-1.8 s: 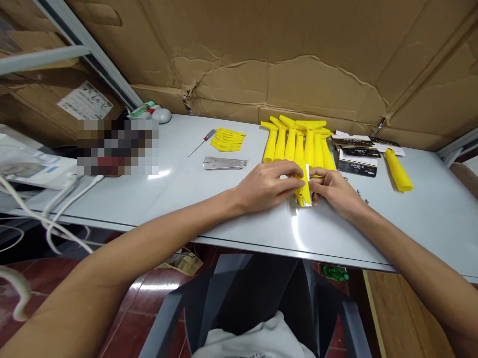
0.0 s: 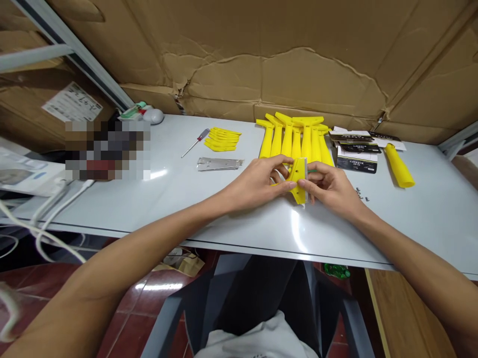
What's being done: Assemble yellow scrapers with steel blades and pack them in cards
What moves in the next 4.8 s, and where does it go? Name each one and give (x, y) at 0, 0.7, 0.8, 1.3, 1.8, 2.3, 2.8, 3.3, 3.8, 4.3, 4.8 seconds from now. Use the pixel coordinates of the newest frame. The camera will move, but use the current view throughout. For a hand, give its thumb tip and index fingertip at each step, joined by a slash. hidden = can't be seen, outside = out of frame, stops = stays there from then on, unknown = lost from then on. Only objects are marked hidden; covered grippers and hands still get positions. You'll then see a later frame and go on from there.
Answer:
yellow scraper with steel blade: (298, 181) (295, 172) (296, 173) (295, 167) (294, 162) (298, 173) (298, 172) (297, 175) (298, 177) (298, 177) (305, 191)
small metal screw: hidden hidden hidden hidden hidden hidden hidden hidden (343, 178) (355, 161) hidden
left hand: (298, 185)/(297, 167) (304, 183)/(287, 181) (304, 183)/(287, 181) (304, 177)/(286, 164) (303, 173)/(287, 160) (306, 183)/(289, 178) (304, 182)/(290, 177) (302, 185)/(293, 178) (302, 186)/(293, 179) (301, 186)/(295, 180) (304, 198)/(304, 193)
right hand: (293, 184)/(297, 179) (301, 178)/(306, 179) (301, 177)/(306, 179) (305, 182)/(306, 182) (300, 180)/(303, 177) (342, 159)/(344, 162) (360, 186)/(359, 188) (357, 177)/(357, 178) (344, 180)/(347, 179) (352, 166)/(353, 168) (309, 189)/(312, 177)

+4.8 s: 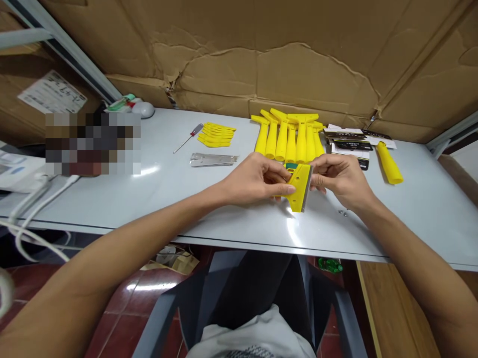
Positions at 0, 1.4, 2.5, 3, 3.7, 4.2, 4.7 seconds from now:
yellow scraper with steel blade: (298, 187) (297, 189) (294, 184) (293, 183) (291, 179) stops
small metal screw: hidden hidden (299, 176) (295, 174) (291, 173) stops
left hand: (297, 194)/(298, 189) (295, 195)/(298, 189) (293, 189)/(290, 185) (294, 187)/(290, 179) (295, 181)/(291, 174) (291, 179)/(287, 171) (292, 179)/(287, 171)
right hand: (301, 185)/(305, 174) (298, 182)/(304, 172) (295, 179)/(301, 164) (294, 178)/(300, 165) (291, 180)/(302, 182) (352, 185)/(348, 181) (352, 189)/(350, 190)

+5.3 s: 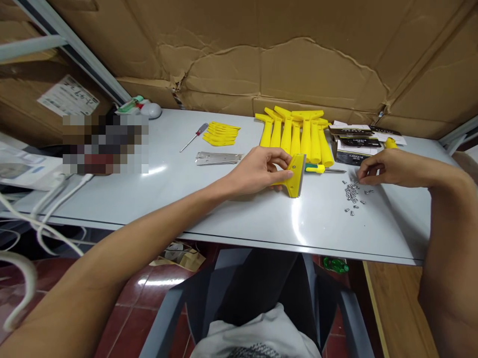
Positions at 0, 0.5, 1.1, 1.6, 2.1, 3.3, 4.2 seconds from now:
yellow scraper with steel blade: (295, 175) (294, 178) (298, 186) (296, 186) (295, 184) (297, 181) (297, 179)
small metal screw: hidden (354, 183) (301, 175) (297, 176) (297, 173) (298, 173) hidden
left hand: (296, 178)/(292, 171) (295, 177)/(293, 171) (300, 183)/(300, 177) (299, 180)/(299, 175) (298, 179)/(298, 173) (299, 179)/(299, 173) (299, 184)/(301, 176)
right hand: (360, 183)/(361, 184) (358, 182)/(355, 183) (308, 178)/(303, 180) (303, 175)/(301, 175) (303, 175)/(299, 175) (300, 174)/(301, 176) (295, 184)/(311, 174)

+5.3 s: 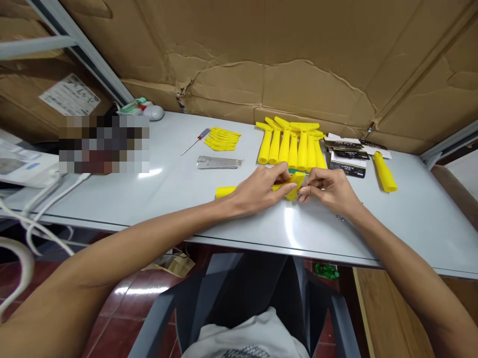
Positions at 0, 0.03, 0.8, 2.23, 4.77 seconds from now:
yellow scraper with steel blade: (291, 186) (292, 186) (292, 196) (293, 196) (297, 199)
green and yellow screwdriver: (294, 172) (294, 172) (303, 178) (323, 163) hidden
left hand: (296, 185)/(284, 186) (295, 185)/(284, 186) (289, 203)/(286, 203) (293, 205)/(287, 205) (295, 208)/(287, 203)
right hand: (295, 193)/(306, 193) (295, 192)/(306, 192) (316, 179)/(301, 169) (302, 187)/(332, 134) unknown

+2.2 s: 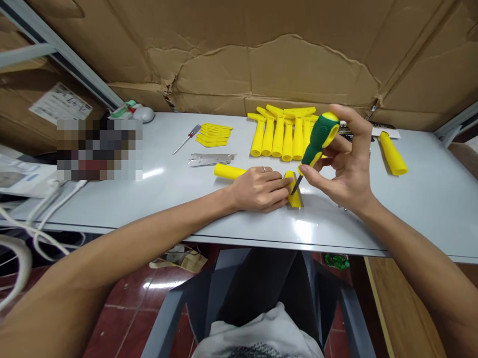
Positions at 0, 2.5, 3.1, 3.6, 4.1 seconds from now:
green and yellow screwdriver: (315, 146) hidden hidden (323, 151) (339, 141)

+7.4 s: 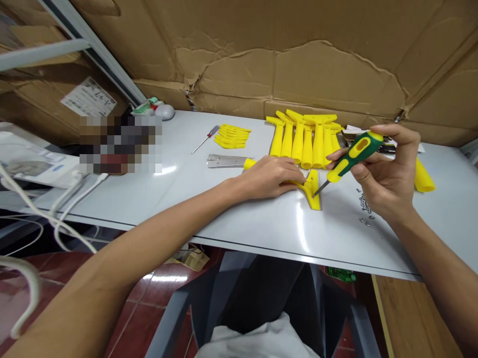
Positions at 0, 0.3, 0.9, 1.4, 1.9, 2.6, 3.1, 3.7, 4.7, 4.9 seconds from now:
right hand: (341, 187)/(377, 135) (340, 184)/(379, 134) (339, 182)/(375, 136) (339, 181)/(374, 136) (346, 183)/(368, 141) (329, 189)/(384, 138) (336, 180)/(371, 128) (338, 181)/(374, 136) (330, 190)/(373, 137) (324, 190)/(374, 136)

